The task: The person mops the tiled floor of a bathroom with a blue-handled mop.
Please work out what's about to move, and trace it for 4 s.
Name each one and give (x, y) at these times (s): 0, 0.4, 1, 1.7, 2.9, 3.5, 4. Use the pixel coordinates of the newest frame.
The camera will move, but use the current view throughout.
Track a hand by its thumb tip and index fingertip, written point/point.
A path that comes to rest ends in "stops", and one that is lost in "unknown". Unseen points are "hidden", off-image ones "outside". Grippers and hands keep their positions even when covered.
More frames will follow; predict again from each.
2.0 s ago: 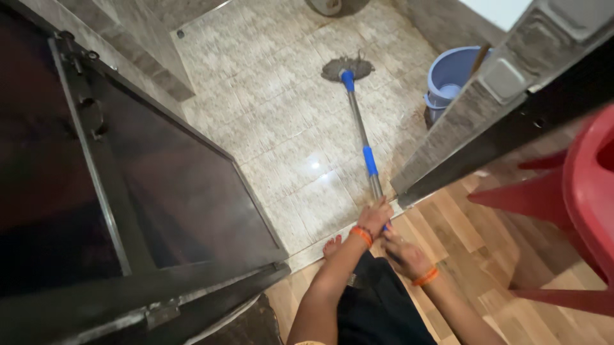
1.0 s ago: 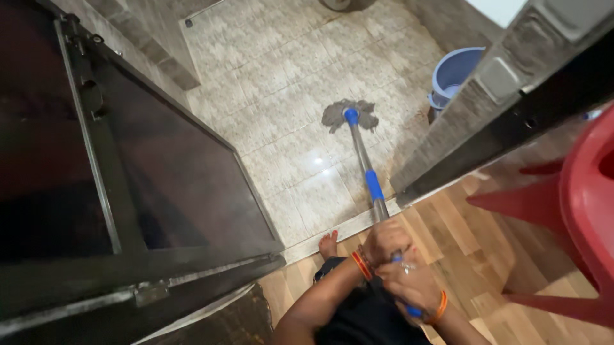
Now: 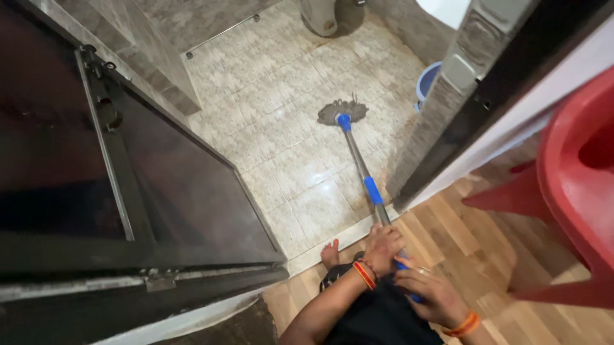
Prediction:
blue-handled string mop: (372, 189) (388, 210) (354, 152) (369, 190) (355, 143) (368, 193) (362, 186)
left hand: (401, 260)/(403, 249) (436, 272)/(436, 267) (374, 203)/(374, 198) (407, 257)/(405, 245) (368, 195)/(373, 184) (408, 271)/(398, 248) (392, 239)/(391, 232)
right hand: (406, 294)/(398, 285) (429, 323)/(419, 313) (371, 237)/(359, 230) (403, 295)/(397, 289) (365, 219)/(360, 209) (401, 295)/(394, 283) (385, 279)/(371, 267)

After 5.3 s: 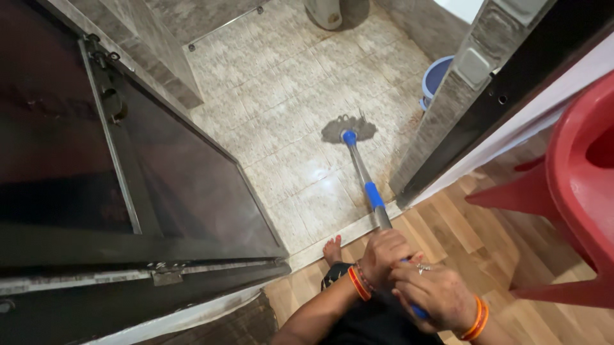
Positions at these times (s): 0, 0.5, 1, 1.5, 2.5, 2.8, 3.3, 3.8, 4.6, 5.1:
blue-handled string mop: (373, 195) (360, 158) (361, 140) (379, 194) (364, 135) (365, 153) (387, 204) (373, 183) (370, 171) (387, 219)
left hand: (419, 254)/(400, 259) (394, 213)/(381, 215) (378, 194)/(379, 190) (420, 260)/(414, 256) (384, 189)/(388, 183) (387, 207)/(391, 202) (440, 271)/(437, 266) (415, 241)/(404, 241) (397, 231)/(395, 226) (443, 286)/(435, 279)
right hand: (398, 290)/(397, 285) (373, 243)/(370, 234) (374, 219)/(369, 212) (408, 292)/(409, 285) (385, 207)/(380, 202) (387, 236)/(378, 228) (434, 306)/(428, 298) (400, 281)/(394, 274) (395, 260)/(383, 238) (423, 326)/(412, 318)

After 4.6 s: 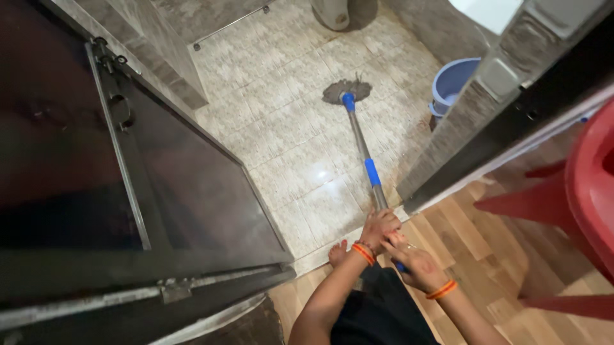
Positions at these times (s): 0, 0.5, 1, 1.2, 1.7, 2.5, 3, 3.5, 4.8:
blue-handled string mop: (371, 172) (390, 225) (362, 160) (359, 147) (376, 180) (378, 180) (357, 140) (383, 195) (358, 152)
left hand: (399, 234)/(397, 229) (448, 295)/(440, 287) (392, 207)/(387, 209) (379, 200)/(384, 194) (409, 245)/(408, 237) (417, 235)/(410, 232) (374, 191)/(380, 181) (423, 252)/(421, 244) (376, 204)/(382, 194)
right hand: (397, 264)/(384, 242) (429, 339)/(417, 332) (384, 241)/(370, 230) (375, 221)/(370, 199) (405, 273)/(399, 251) (408, 280)/(387, 272) (373, 218)/(366, 213) (423, 300)/(410, 292) (381, 237)/(368, 230)

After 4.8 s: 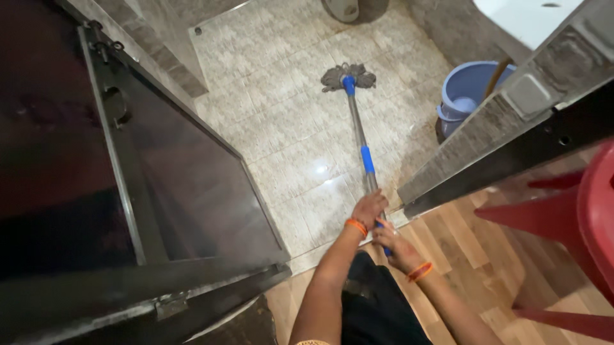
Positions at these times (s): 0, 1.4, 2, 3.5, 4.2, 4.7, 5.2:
blue-handled string mop: (366, 160) (361, 147) (383, 215) (378, 190) (403, 240) (369, 163) (381, 196)
left hand: (381, 214)/(388, 204) (380, 200)/(381, 190) (415, 285)/(416, 273) (400, 249)/(402, 239) (462, 306)/(444, 303) (391, 215)/(390, 209) (402, 257)/(406, 247)
right hand: (385, 250)/(373, 241) (375, 231)/(363, 223) (407, 335)/(404, 329) (394, 287)/(387, 277) outside (377, 243)/(374, 237) (394, 297)/(393, 288)

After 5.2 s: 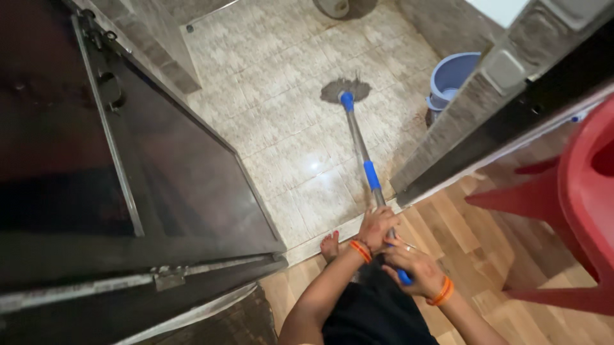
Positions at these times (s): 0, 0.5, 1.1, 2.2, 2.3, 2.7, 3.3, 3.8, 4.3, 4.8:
blue-handled string mop: (371, 175) (394, 224) (362, 153) (402, 226) (396, 210) (372, 142) (375, 163) (408, 230) (384, 167) (367, 128)
left hand: (394, 234)/(397, 224) (441, 282)/(434, 277) (379, 205)/(380, 198) (463, 305)/(461, 298) (454, 285)/(450, 280) (405, 195)/(401, 191) (399, 225)/(400, 220) (481, 310)/(467, 307) (435, 222)/(419, 224) (379, 180)/(385, 172)
right hand: (386, 269)/(384, 260) outside/(431, 331) (365, 232)/(369, 231) outside/(440, 338) (432, 329)/(429, 320) (385, 216)/(385, 217) (391, 249)/(386, 239) outside (416, 251)/(409, 250) (380, 202)/(373, 195)

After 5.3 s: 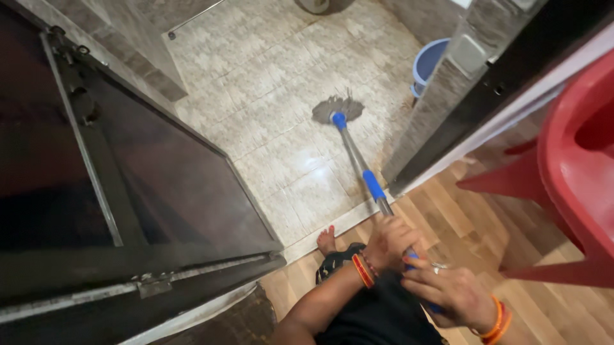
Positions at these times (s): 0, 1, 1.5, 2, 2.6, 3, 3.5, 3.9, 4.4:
blue-handled string mop: (373, 185) (344, 121) (354, 178) (354, 177) (312, 112) (324, 158) (360, 221) (337, 172) (315, 135)
left hand: (417, 249)/(417, 241) (364, 170)/(363, 167) (398, 240)/(389, 232) (406, 220)/(399, 221) (339, 157)/(341, 149) (359, 209)/(359, 196) (425, 263)/(420, 260) (394, 206)/(383, 211) (346, 170)/(350, 161)
right hand: (422, 295)/(406, 282) (362, 199)/(354, 191) (406, 282)/(388, 271) (416, 274)/(396, 265) (349, 179)/(340, 176) (365, 242)/(353, 236) (422, 329)/(415, 320) (391, 251)/(386, 247) (362, 204)/(345, 195)

